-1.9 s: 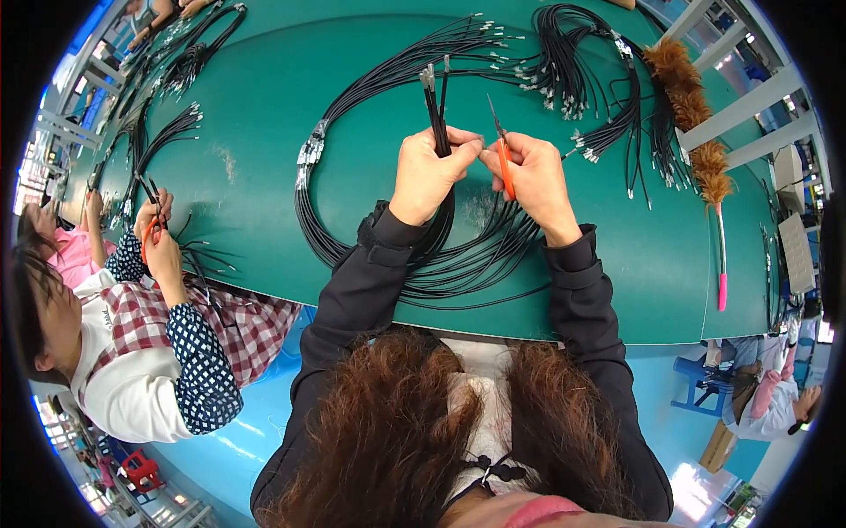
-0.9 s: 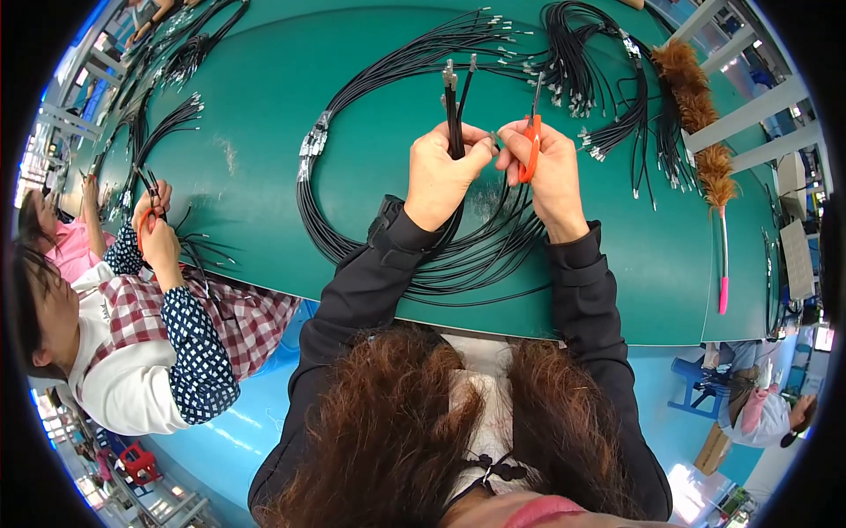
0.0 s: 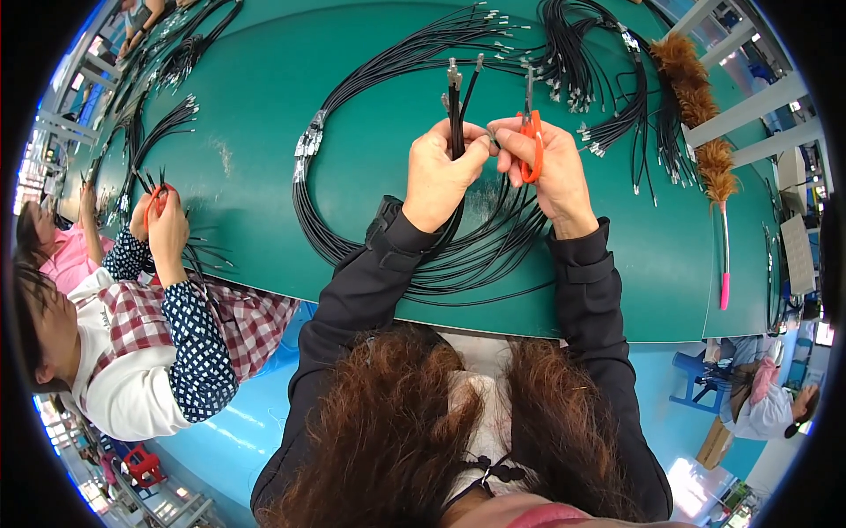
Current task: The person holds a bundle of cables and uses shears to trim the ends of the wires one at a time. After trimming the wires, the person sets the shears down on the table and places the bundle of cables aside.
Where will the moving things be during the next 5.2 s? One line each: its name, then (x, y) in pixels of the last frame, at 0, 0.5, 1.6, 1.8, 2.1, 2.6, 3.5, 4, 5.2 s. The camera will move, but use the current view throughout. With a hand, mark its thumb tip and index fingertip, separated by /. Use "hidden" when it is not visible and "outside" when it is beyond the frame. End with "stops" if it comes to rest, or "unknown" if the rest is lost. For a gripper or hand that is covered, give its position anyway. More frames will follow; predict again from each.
orange-handled shears: (530, 135) (534, 134) (515, 148) (512, 147) (505, 152) (521, 145) (529, 142) (540, 139) (573, 156)
bundle of black cables: (453, 214) (453, 212) (452, 212) (450, 209) (449, 211) (455, 211) (467, 208) stops
left hand: (486, 140)/(484, 139) (483, 140)/(480, 136) (477, 139)/(475, 133) (468, 129)/(473, 128) (471, 135)/(474, 141) (478, 140)/(477, 144) (494, 151)/(502, 146) stops
right hand: (506, 128)/(499, 136) (510, 129)/(501, 134) (493, 142)/(494, 145) (491, 142)/(493, 145) (490, 144)/(495, 146) (494, 141)/(492, 141) (512, 134)/(509, 142) (515, 135)/(511, 145) (547, 151)/(538, 163)

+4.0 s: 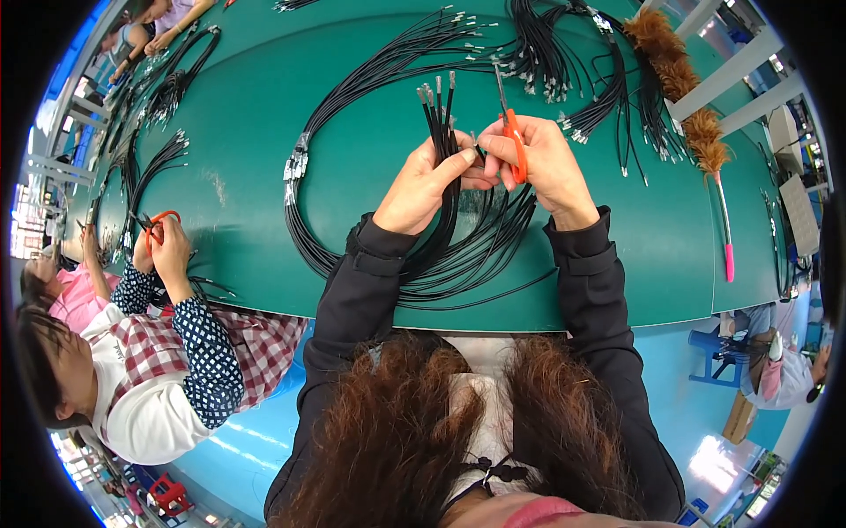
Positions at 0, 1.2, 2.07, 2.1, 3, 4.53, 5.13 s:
orange-handled shears: (512, 135) (545, 147) (521, 133) (527, 132) (518, 141) (516, 147) (538, 130)
left hand: (469, 151)/(475, 145) (467, 153)/(475, 147) (468, 162)/(479, 159) (470, 162)/(480, 158) (478, 171)/(485, 169) (467, 168)/(477, 164) (465, 154)/(473, 149)
right hand: (486, 134)/(484, 144) (518, 145)/(512, 158) (497, 134)/(498, 150) (500, 134)/(502, 150) (497, 152)/(496, 164) (496, 156)/(488, 153) (509, 138)/(506, 140)

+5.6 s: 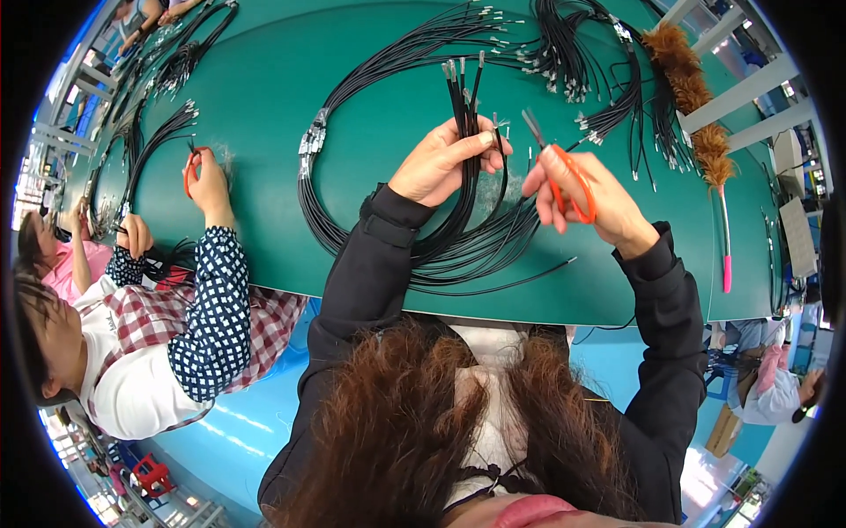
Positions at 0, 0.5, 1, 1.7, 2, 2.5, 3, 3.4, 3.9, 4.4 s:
orange-handled shears: (562, 174) (549, 177) (549, 170) (549, 168) (538, 140) (535, 149) (535, 150) (525, 159) (540, 159) (560, 157)
bundle of black cables: (467, 195) (470, 195) (468, 193) (470, 194) (469, 192) (460, 195) (458, 200) (456, 210) (463, 208) (465, 202)
left hand: (487, 133)/(493, 129) (488, 141)/(496, 134) (490, 141)/(495, 134) (490, 137)/(498, 135) (488, 134)/(492, 132) (481, 128)/(487, 129) (490, 132)/(491, 139) (496, 140)/(490, 150) (494, 133)/(497, 149) (497, 138)/(503, 142)
right hand: (542, 146)/(533, 193) (533, 148)/(528, 212) (530, 143)/(541, 206) (529, 153)/(542, 196) (518, 137)/(515, 144) (510, 147)/(513, 151) (514, 147)/(520, 151) (511, 153)/(518, 154) (519, 153)/(519, 152) (540, 140)/(533, 152)

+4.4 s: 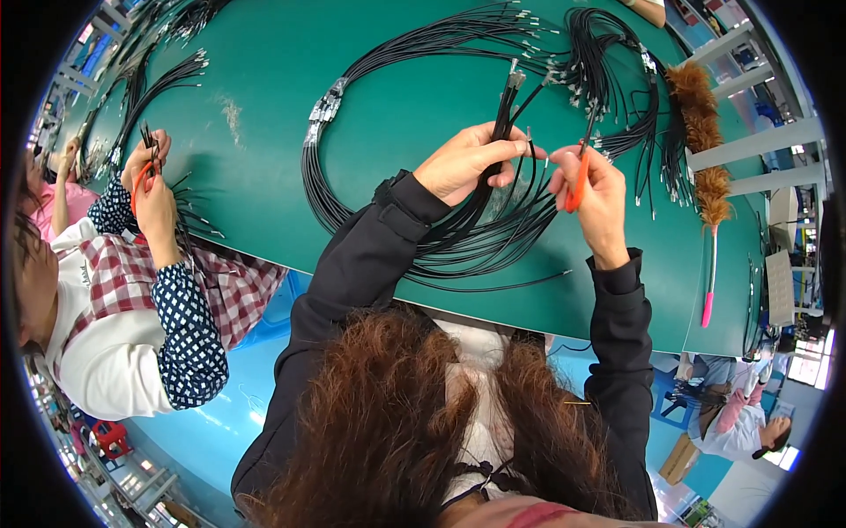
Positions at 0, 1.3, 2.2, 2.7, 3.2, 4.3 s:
orange-handled shears: (579, 172) (571, 189) (565, 182) (569, 189) (564, 183) (544, 143)
right hand: (564, 152)/(553, 162) (555, 173)/(554, 214) (545, 170)/(554, 210) (562, 161)/(551, 215) (554, 157)/(548, 209) (527, 127)/(521, 127)

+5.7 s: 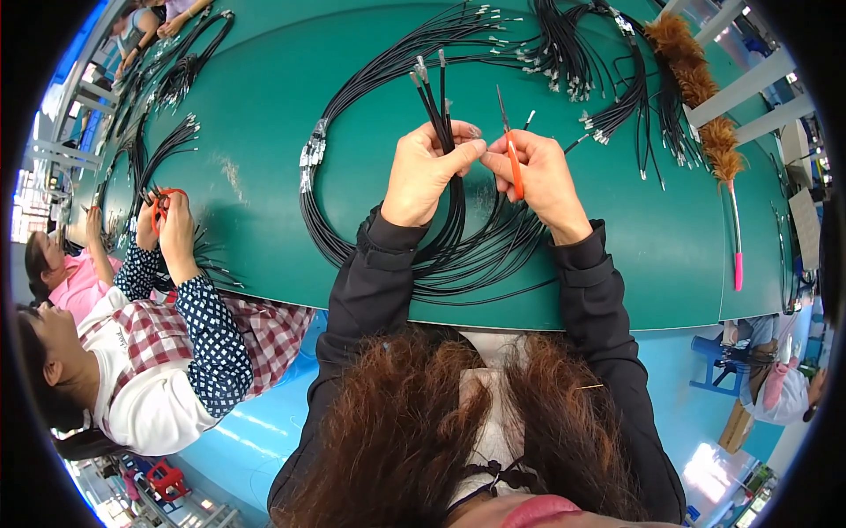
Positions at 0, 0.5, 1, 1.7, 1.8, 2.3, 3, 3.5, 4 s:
orange-handled shears: (512, 154) (518, 143) (526, 131) (524, 135) (522, 139) (531, 138) (578, 147) (639, 232) (642, 246)
bundle of black cables: (455, 211) (458, 209) (456, 210) (458, 210) (460, 211) (461, 215) (463, 217) (458, 227) (452, 230)
left hand: (480, 144)/(476, 135) (476, 140)/(475, 136) (474, 141)/(474, 137) (477, 142)/(473, 135) (481, 143)/(478, 136) (482, 142)/(481, 142) (485, 142)/(488, 145) (476, 139)/(480, 139) (460, 143)/(466, 140)
right hand: (485, 154)/(490, 157) (489, 141)/(489, 139) (500, 125)/(491, 129) (502, 127)/(497, 132) (496, 135)/(494, 139) (507, 130)/(500, 132) (551, 134)/(543, 138) (638, 251)/(647, 245) (554, 413)/(554, 395)

